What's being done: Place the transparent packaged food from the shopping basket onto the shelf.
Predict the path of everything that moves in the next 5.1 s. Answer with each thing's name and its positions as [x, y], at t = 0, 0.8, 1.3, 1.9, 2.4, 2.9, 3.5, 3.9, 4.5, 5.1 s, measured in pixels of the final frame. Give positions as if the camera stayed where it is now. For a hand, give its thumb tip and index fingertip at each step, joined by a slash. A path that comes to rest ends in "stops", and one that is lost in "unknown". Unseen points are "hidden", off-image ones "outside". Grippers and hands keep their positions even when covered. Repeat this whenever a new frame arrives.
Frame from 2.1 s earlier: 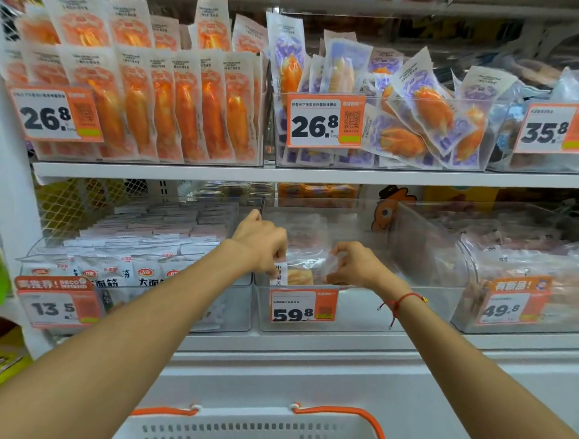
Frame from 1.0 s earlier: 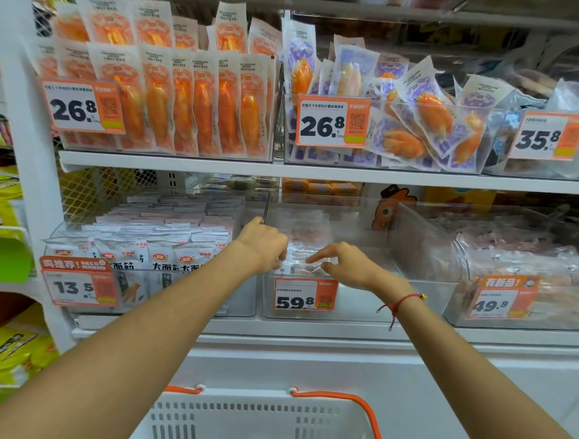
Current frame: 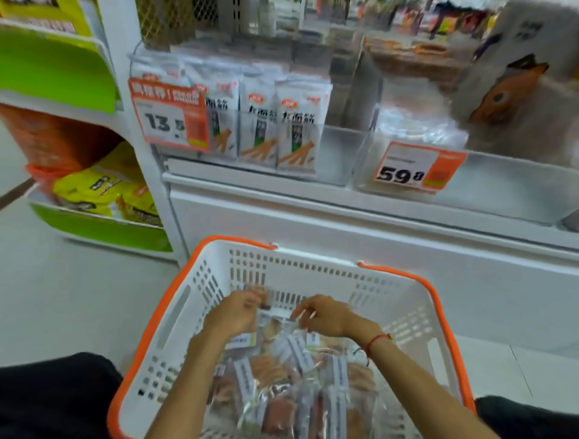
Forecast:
clear snack packet with white label: [262, 373] [264, 377] [301, 339] [303, 337] [311, 306] [335, 240] [480, 76] [445, 110] [432, 126] [417, 140]
clear snack packet with white label: [241, 337] [241, 337] [237, 335] [255, 331] hidden hidden hidden hidden hidden hidden
left hand: [253, 310]/[262, 314] [251, 360]/[252, 362] [244, 338]/[204, 356] [255, 332]/[248, 335] [281, 274]/[283, 280] [316, 225]/[315, 211] [443, 92]/[438, 50] [419, 111]/[417, 68] [415, 97]/[399, 113] [404, 130]/[399, 126]
right hand: [304, 317]/[291, 318] [272, 370]/[281, 370] [305, 334]/[306, 326] [312, 325]/[318, 329] [318, 290]/[326, 292] [340, 224]/[367, 199] [486, 89]/[491, 76] [450, 120]/[456, 108] [460, 106]/[449, 110] [434, 143]/[429, 138]

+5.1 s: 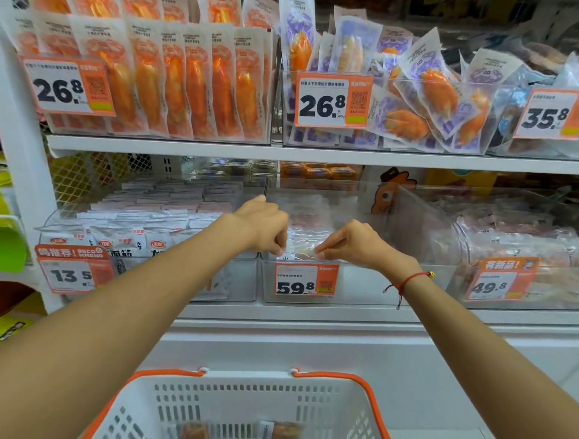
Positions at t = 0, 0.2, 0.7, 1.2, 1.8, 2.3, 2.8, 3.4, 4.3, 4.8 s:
left hand: [288, 249]/[287, 244] [288, 244]/[287, 242] [276, 243]/[270, 252] [273, 241]/[284, 233] [238, 426]/[249, 421] outside outside outside outside outside
right hand: [317, 255]/[314, 249] [320, 254]/[315, 249] [320, 251]/[312, 251] [321, 256]/[312, 256] outside outside outside outside outside outside

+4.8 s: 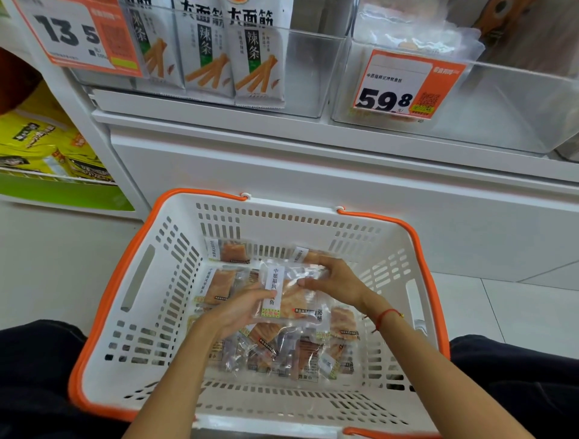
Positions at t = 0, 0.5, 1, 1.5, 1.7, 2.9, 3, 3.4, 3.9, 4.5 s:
clear snack packet with white label: [293, 294] [246, 276] [244, 279] [260, 286] [261, 276] hidden hidden hidden hidden hidden
clear snack packet with white label: [341, 323] [341, 323] [320, 346] [310, 330] [292, 304] [286, 251] [294, 238] [406, 163] outside outside
left hand: [280, 292]/[281, 278] [240, 278]/[239, 271] [236, 284]/[238, 280] [253, 288]/[245, 273] [266, 292]/[264, 281] [276, 253]/[258, 231] [281, 237]/[258, 211] [362, 188]/[331, 155] outside outside
right hand: [297, 281]/[300, 267] [319, 335]/[328, 301] [315, 350]/[312, 325] [324, 320]/[331, 331] [305, 293]/[316, 302] [296, 256]/[292, 251] [308, 245]/[310, 227] [397, 191]/[396, 137] outside outside

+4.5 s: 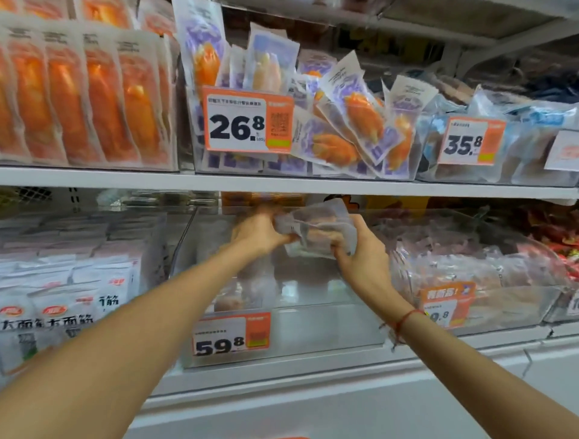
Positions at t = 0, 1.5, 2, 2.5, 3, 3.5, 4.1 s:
clear snack packet with white label: [317, 231] [295, 248] [295, 249] [294, 249] [294, 247] [297, 245] [294, 249]
left hand: [303, 235]/[288, 212] [292, 258]/[294, 251] unknown
right hand: [335, 235]/[334, 222] [313, 261]/[306, 264] unknown

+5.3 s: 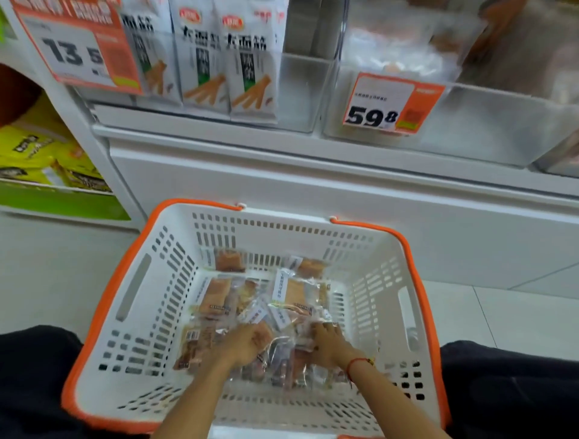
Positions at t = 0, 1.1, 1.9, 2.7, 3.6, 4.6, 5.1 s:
clear snack packet with white label: [260, 326] [275, 309] [231, 303] hidden hidden hidden hidden
clear snack packet with white label: [293, 291] hidden [294, 296] [222, 290] [222, 283] [265, 291] [318, 239]
left hand: [258, 346]/[271, 343] [266, 306]/[268, 303] [216, 301]/[216, 299] [210, 286]/[190, 295] [208, 288]/[191, 289] [251, 280]/[252, 279] [300, 230]/[305, 237]
right hand: [302, 353]/[311, 329] [305, 297]/[302, 295] [308, 293]/[304, 297] [287, 312]/[301, 290] [297, 287]/[294, 286] [281, 271]/[295, 268] [329, 238]/[330, 232]

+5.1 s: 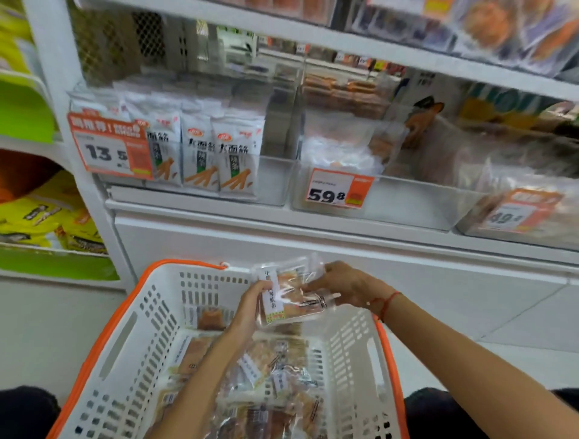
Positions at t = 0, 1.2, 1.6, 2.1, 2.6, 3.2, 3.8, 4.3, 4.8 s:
clear snack packet with white label: [291, 291] [438, 132] [405, 143] [387, 153] [386, 156] [385, 155] [386, 153] [395, 152] [395, 152]
left hand: [275, 284]/[280, 290] [420, 142]/[420, 104] [388, 148]/[382, 128] [374, 149]/[380, 115] [386, 147]/[390, 132] [382, 149]/[384, 134] [379, 145]/[376, 140] [400, 128]/[407, 128] [310, 239]/[317, 241]
right hand: [300, 290]/[302, 285] [473, 134]/[471, 120] [435, 142]/[430, 138] [397, 147]/[398, 152] [407, 153]/[418, 136] [391, 173]/[382, 156] [402, 172]/[378, 164] [416, 150]/[405, 150] [346, 264]/[338, 264]

